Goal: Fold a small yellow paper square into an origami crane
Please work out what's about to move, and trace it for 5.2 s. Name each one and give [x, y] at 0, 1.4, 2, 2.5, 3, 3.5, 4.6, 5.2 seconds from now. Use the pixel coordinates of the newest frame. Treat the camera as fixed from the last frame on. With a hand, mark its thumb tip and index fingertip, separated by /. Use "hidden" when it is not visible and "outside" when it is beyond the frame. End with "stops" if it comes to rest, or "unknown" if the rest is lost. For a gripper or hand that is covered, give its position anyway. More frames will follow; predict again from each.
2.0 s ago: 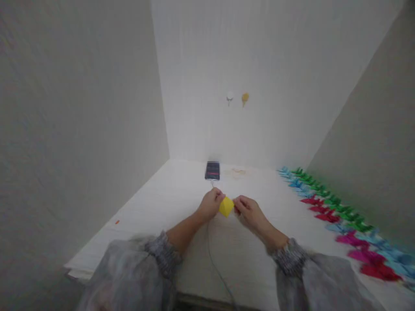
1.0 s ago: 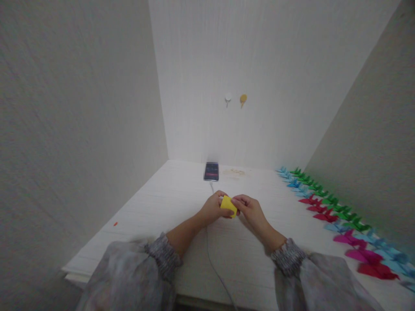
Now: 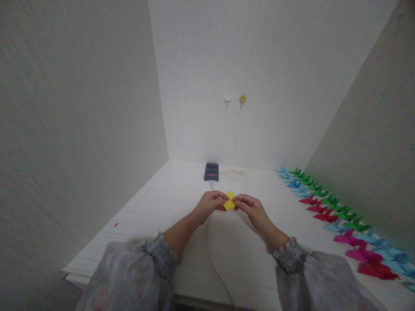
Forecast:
left hand: [228, 201]/[229, 199] [229, 199]/[223, 199] [227, 197]/[222, 197] [228, 196]/[222, 197] [231, 202]/[224, 193] [229, 202]/[222, 193] [231, 203]/[222, 194] [228, 197]/[227, 202]

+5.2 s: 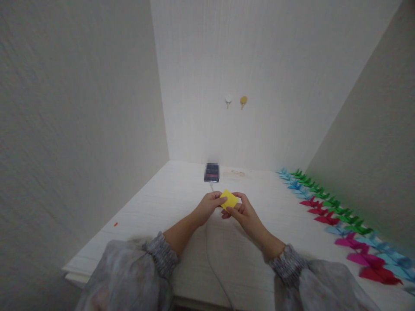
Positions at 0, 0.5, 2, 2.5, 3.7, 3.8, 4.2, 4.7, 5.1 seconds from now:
small yellow origami paper: [229, 200] [226, 204] [232, 206] stops
left hand: [229, 198]/[227, 203] [229, 203]/[227, 196] [233, 211]/[231, 199] [234, 210]/[230, 199] [233, 212]/[236, 205] [233, 208]/[236, 206] [231, 205]/[231, 200] [231, 205]/[231, 201] [233, 209]/[233, 203]
right hand: [229, 207]/[232, 195] [236, 214]/[232, 206] [236, 204]/[238, 208] [236, 203]/[241, 201] [238, 202]/[241, 201] [238, 201]/[240, 201] [237, 204]/[236, 202] [236, 208]/[239, 206] [237, 204]/[239, 207]

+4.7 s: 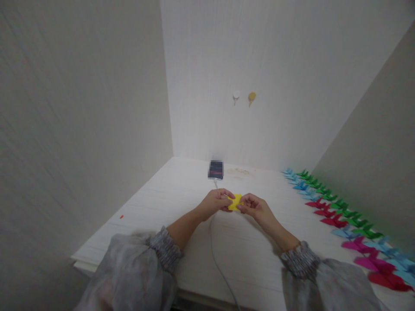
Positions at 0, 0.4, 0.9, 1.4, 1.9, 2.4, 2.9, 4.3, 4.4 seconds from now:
left hand: [234, 203]/[234, 198] [236, 207]/[236, 201] stops
right hand: [239, 206]/[242, 204] [240, 202]/[242, 206] [241, 202]/[242, 205] [240, 201]/[243, 204] [240, 200]/[243, 205] [241, 200]/[244, 205] [239, 200]/[242, 205] [242, 201]/[245, 197] [240, 203]/[243, 195]

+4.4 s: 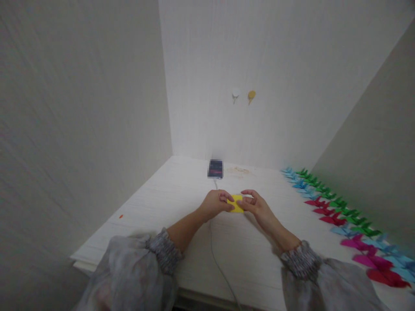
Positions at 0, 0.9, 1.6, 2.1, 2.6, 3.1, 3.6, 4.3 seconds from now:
small yellow origami paper: [236, 204] [238, 211] [243, 198] [235, 197] [236, 201] [238, 203] [237, 203] [236, 199]
left hand: [235, 209]/[233, 202] [235, 216]/[233, 205] [234, 200]/[231, 193] [230, 191]/[229, 195] [232, 194]/[231, 197] [234, 198]/[232, 199] [232, 192]/[232, 197] [223, 183]/[225, 193]
right hand: [240, 202]/[243, 194] [239, 204]/[239, 201] [247, 194]/[246, 195] [240, 199]/[240, 201] [240, 200]/[239, 203] [234, 205]/[236, 206] [235, 204]/[237, 208] [243, 201]/[240, 201]

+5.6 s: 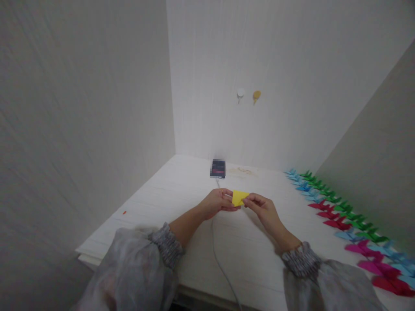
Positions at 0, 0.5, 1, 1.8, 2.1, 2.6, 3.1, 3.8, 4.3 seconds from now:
right hand: [245, 200]/[245, 204] [244, 199]/[246, 203] [243, 199]/[245, 203] [242, 199]/[250, 201] [244, 198]/[250, 198] [240, 203]/[248, 193] [248, 199]/[251, 191] stops

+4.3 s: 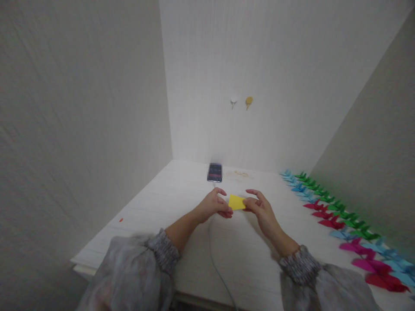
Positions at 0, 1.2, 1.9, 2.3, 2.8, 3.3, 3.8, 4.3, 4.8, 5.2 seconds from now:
small yellow origami paper: [237, 202] [230, 209] [231, 212] [231, 212] [230, 208] [233, 207] [232, 207] [231, 208] [229, 206] [229, 203]
left hand: [232, 210]/[226, 196] [231, 201]/[230, 197] [230, 200]/[232, 201] [231, 200]/[232, 201] [229, 197]/[230, 200] [230, 199]/[232, 200] [229, 197]/[232, 200] [228, 196]/[230, 201] [227, 194]/[229, 198] [227, 193]/[229, 196]
right hand: [244, 199]/[246, 192] [233, 205]/[232, 207] [234, 206]/[232, 207] [233, 206]/[232, 208] [229, 208]/[230, 207] [232, 207]/[233, 208] [236, 206]/[229, 198] [235, 208]/[227, 198] [234, 206]/[226, 201] [234, 205]/[229, 199]

